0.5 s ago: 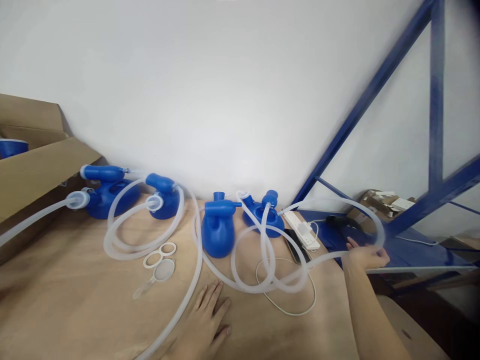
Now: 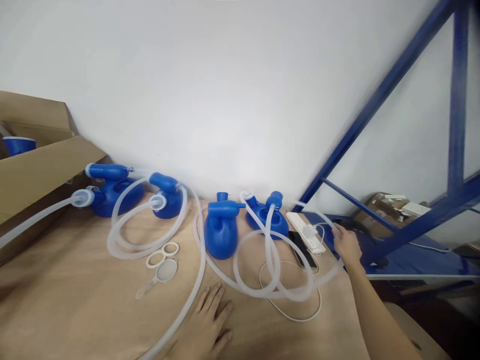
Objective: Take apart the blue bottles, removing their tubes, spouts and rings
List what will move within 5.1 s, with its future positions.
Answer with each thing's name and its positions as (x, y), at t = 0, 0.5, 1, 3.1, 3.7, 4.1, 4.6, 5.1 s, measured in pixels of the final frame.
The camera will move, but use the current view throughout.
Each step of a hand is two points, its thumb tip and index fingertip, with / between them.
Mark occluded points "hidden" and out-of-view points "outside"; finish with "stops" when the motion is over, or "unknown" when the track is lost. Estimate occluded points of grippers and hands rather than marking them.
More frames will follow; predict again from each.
translucent corrugated tube: (314, 280) (295, 301) (284, 305) (270, 310) stops
blue bottle body: (268, 223) (268, 223) (268, 223) (253, 263) (254, 264) (254, 265) (254, 266) (253, 261)
blue spout cup: (274, 202) (274, 202) (274, 202) (268, 236) stops
small white ring: hidden hidden hidden (232, 250) (232, 250) (233, 251) (234, 252) (187, 261)
left hand: (227, 329)/(233, 302) (227, 328)/(233, 303) (224, 331)/(233, 304) (225, 253)/(226, 253) (240, 252)/(229, 258) (239, 255)/(230, 259) (240, 257)/(225, 257) (157, 269)/(158, 271)

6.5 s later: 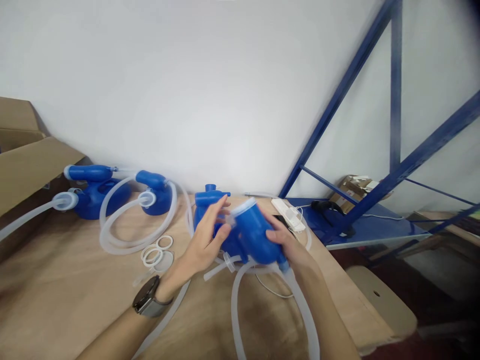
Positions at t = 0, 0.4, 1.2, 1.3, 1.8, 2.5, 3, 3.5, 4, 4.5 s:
blue spout cup: (257, 233) (235, 256) (206, 237) (203, 241) (201, 270) (204, 293) (200, 269) (187, 273) (186, 274) (188, 280)
translucent corrugated tube with cap: (235, 305) (235, 305) (235, 305) (235, 305) (235, 305) (235, 305) (235, 305) (224, 341) (226, 341) (226, 346)
translucent lid with strap: (243, 206) hidden hidden hidden (158, 256) (139, 288) stops
large white ring: hidden hidden hidden hidden (189, 266) (191, 290) hidden hidden hidden hidden
left hand: (228, 224)/(229, 201) (225, 227)/(228, 223) (191, 225)/(197, 219) (189, 228)/(195, 222) (150, 246)/(154, 245) (185, 306)/(177, 323) (178, 274)/(178, 249) (178, 270)/(169, 256) (180, 271)/(167, 258) (183, 281)/(170, 264)
right hand: (265, 228)/(251, 203) (226, 269)/(221, 225) (208, 252)/(196, 222) (207, 254)/(195, 226) (211, 288)/(188, 250) (221, 310)/(190, 278) (202, 297)/(192, 245) (220, 268)/(216, 264) (225, 262)/(218, 254) (211, 291)/(209, 259)

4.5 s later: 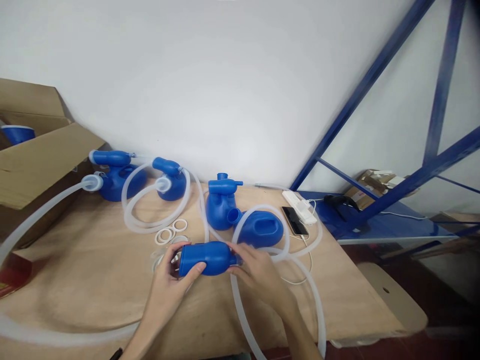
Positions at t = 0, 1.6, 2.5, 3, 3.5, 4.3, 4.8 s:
blue spout cup: (206, 259) (147, 249) (138, 251) stops
translucent corrugated tube with cap: (243, 318) (258, 304) (265, 309) (300, 262) (268, 225) (265, 262) (269, 262)
left hand: (201, 260)/(187, 245) (167, 255)/(159, 251) (259, 233)/(252, 224) (220, 192)/(209, 183) (208, 200)/(196, 190) (206, 235)/(199, 213) (195, 228)/(204, 208)
right hand: (226, 270)/(224, 243) (272, 258)/(265, 255) unknown

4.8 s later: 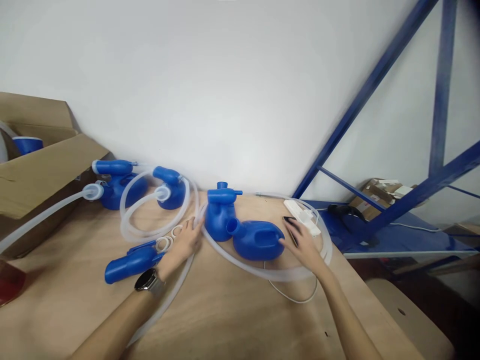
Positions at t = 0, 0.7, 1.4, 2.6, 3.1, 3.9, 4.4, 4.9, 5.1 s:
blue bottle body: (257, 240) (265, 221) (264, 224) (268, 229) (267, 216) stops
blue spout cup: (133, 263) (133, 263) (136, 260) (271, 209) (275, 197) stops
blue bottle body: (172, 196) (172, 196) (172, 196) (172, 196) (172, 196) (172, 196) (171, 201) (179, 213) (178, 215)
blue spout cup: (167, 175) (167, 175) (167, 175) (167, 175) (167, 175) (167, 175) (167, 175) (173, 190) (173, 190)
translucent corrugated tube with cap: (139, 237) (139, 237) (139, 237) (139, 237) (139, 237) (139, 237) (134, 240) (130, 235) (128, 236)
left hand: (193, 238)/(203, 217) (230, 220)/(223, 201) (131, 269)/(144, 240) (272, 210)/(260, 201) (146, 305)/(161, 254) (147, 209)/(153, 200) (155, 204)/(160, 191) (159, 203)/(163, 196) (158, 199)/(163, 201)
right hand: (282, 236)/(284, 222) (262, 214)/(280, 207) (261, 229)/(276, 216) (257, 236)/(279, 225) (264, 223)/(285, 213) (163, 263)/(160, 251) (191, 214)/(202, 199) (179, 221)/(190, 195) (180, 222)/(190, 196)

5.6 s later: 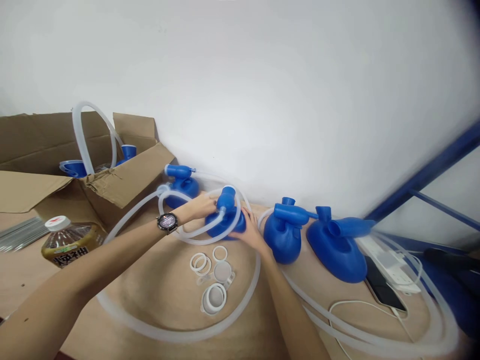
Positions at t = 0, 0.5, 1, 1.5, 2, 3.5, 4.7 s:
blue bottle body: (227, 224) (226, 225) (227, 225) (227, 224) (228, 223) (227, 241) (233, 241)
translucent corrugated tube with cap: (190, 239) (192, 240) (187, 240) (170, 290) stops
small white ring: hidden hidden (199, 205) (202, 206) (200, 210) (233, 265) (233, 265)
left hand: (213, 208)/(213, 211) (199, 188)/(204, 193) (181, 178)/(184, 182) (208, 206)/(198, 214) (205, 216)/(190, 224) (215, 209)/(216, 228) (217, 219)/(215, 222)
right hand: (228, 233)/(239, 207) (228, 235)/(238, 208) (228, 234)/(239, 207) (230, 234)/(239, 206) (232, 234)/(241, 207) (229, 202)/(234, 194) unknown

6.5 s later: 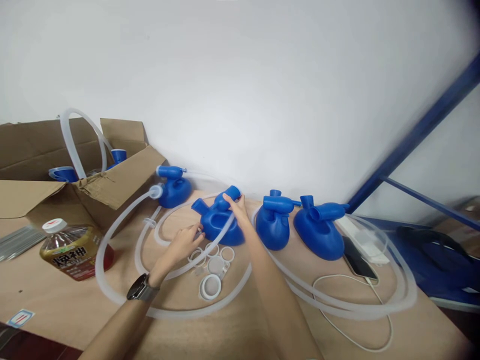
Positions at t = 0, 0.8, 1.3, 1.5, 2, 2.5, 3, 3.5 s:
blue spout cup: hidden (248, 211) (210, 258) (204, 259) (196, 250) (180, 246) stops
translucent corrugated tube with cap: (173, 274) (173, 283) (146, 278) stops
translucent lid with strap: hidden hidden (217, 233) (212, 236) (203, 228) (194, 234) (207, 229) hidden
left hand: (201, 232)/(202, 232) (163, 282)/(166, 279) (221, 264)/(206, 240) (216, 266)/(202, 241) (206, 255)/(189, 232) (174, 253)/(177, 231) (180, 249)/(181, 231) (176, 252)/(185, 234)

